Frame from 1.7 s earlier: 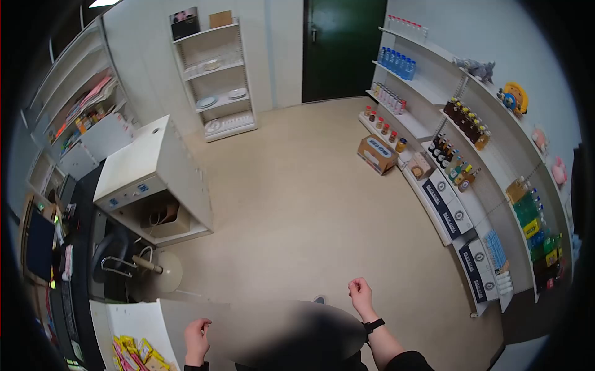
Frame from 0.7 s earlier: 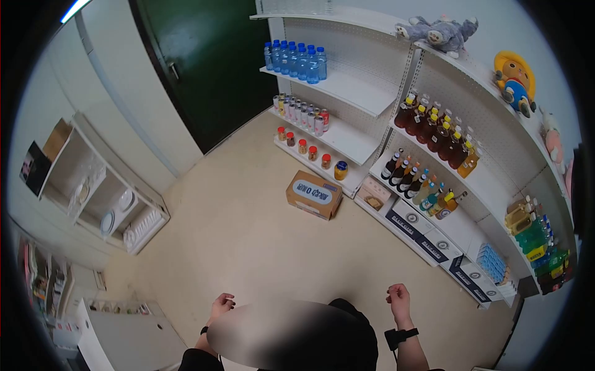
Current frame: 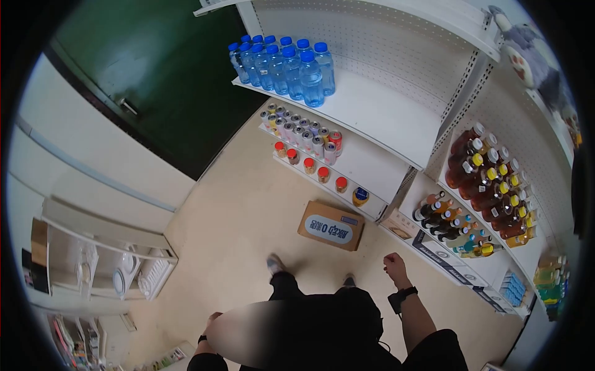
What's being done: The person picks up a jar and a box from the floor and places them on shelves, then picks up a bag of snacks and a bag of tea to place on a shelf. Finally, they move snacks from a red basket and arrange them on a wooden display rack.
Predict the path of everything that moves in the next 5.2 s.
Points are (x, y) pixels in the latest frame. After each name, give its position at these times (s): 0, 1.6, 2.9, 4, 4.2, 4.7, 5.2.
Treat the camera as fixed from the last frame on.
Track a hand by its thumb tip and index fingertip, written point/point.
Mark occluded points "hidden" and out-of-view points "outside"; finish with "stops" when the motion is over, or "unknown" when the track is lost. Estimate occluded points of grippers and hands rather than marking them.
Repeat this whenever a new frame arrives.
left hand: (225, 318)/(226, 316) (254, 196)/(259, 193) unknown
right hand: (384, 259)/(385, 259) (337, 272)/(344, 270) unknown

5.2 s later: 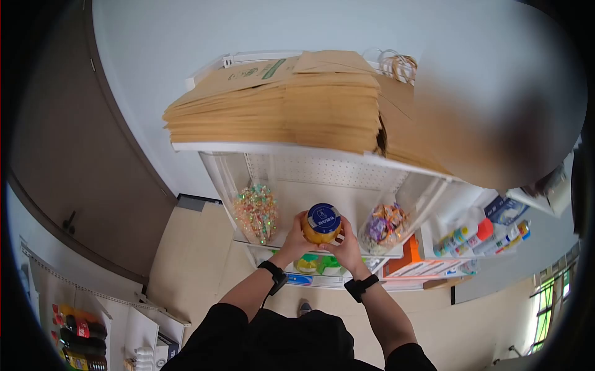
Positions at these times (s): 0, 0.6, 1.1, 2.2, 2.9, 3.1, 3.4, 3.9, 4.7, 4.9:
left hand: (325, 247)/(308, 213) (324, 244)/(309, 216) (242, 338)/(234, 323) outside unknown
right hand: (320, 248)/(339, 217) (319, 248)/(330, 222) (291, 298)/(293, 295) unknown

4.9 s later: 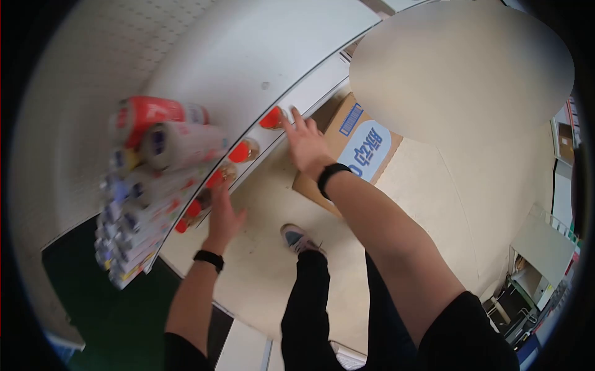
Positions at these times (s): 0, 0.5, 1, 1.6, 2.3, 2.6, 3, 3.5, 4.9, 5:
clear jar with red lid: (274, 119) (301, 152) outside hidden hidden hidden hidden hidden hidden hidden
clear jar with red lid: (244, 151) (257, 172) outside hidden hidden hidden hidden hidden hidden hidden
left hand: (244, 210)/(230, 182) (263, 183)/(255, 161) outside unknown
right hand: (297, 146)/(285, 118) (310, 169)/(299, 142) unknown

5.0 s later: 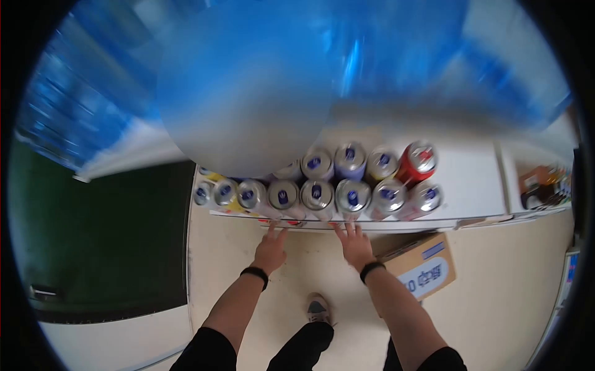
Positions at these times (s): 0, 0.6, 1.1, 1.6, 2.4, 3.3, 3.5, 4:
red-lidded jar with dark contents: (292, 223) (339, 284) hidden hidden hidden hidden hidden hidden
clear jar with red lid: (265, 221) (265, 221) (265, 221) (265, 221) (265, 221) (265, 221) (265, 221) (357, 301)
left hand: (283, 254)/(283, 230) (339, 296)/(339, 276) unknown
right hand: (346, 245)/(341, 232) (418, 326)/(430, 302) unknown

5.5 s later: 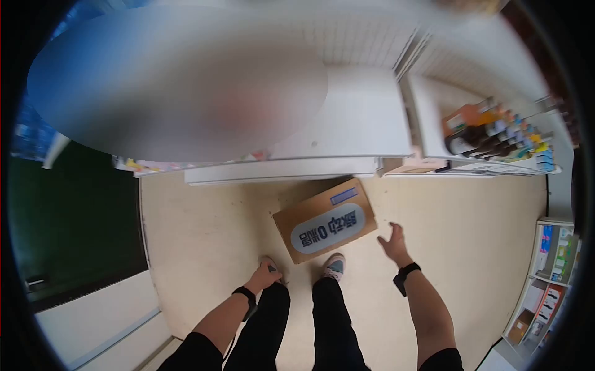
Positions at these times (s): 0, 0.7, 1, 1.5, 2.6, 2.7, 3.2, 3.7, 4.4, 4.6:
brown cardboard box with blue logo: (324, 222) (297, 219) (291, 217) (296, 239) (275, 163) (274, 161) hidden hidden (256, 161) (256, 161)
small pink carton: (411, 166) (411, 166) (411, 166) (411, 166) (411, 166) (411, 166) (411, 166) (425, 157) (354, 156) (351, 156)
left hand: (282, 272)/(270, 260) (256, 256)/(242, 240) (268, 266)/(256, 255) (282, 231)/(271, 211) (211, 161)/(207, 160) (210, 159)/(206, 157) (202, 173)/(190, 175) (401, 173)/(394, 158) (333, 163)/(321, 149) (331, 170)/(321, 156)
right hand: (380, 238)/(390, 223) (346, 251)/(355, 236) (345, 225)/(352, 208) (323, 254)/(326, 241) (305, 160)/(313, 149) (305, 155)/(310, 149) (356, 176)/(364, 169) (448, 159)/(447, 160) (373, 152)/(375, 150) (372, 152)/(376, 149)

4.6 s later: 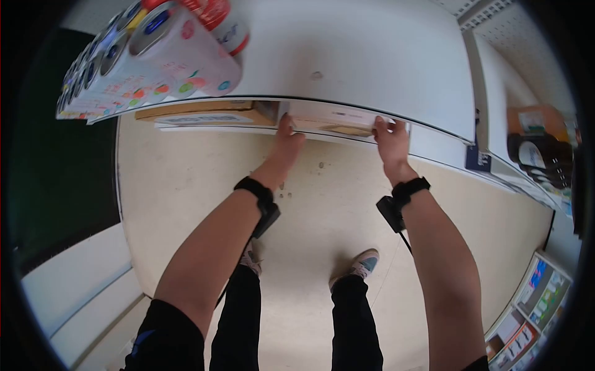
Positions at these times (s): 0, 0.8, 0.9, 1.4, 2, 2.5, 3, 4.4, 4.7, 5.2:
small pink carton: (335, 120) (374, 137) (374, 137) (374, 137) hidden hidden hidden hidden hidden hidden
left hand: (300, 137)/(292, 114) (358, 314)/(356, 301) (404, 333)/(403, 322) outside/(445, 364) outside outside outside outside stops
right hand: (372, 119)/(381, 118) (421, 347)/(427, 347) (417, 361)/(421, 362) outside outside outside outside outside stops

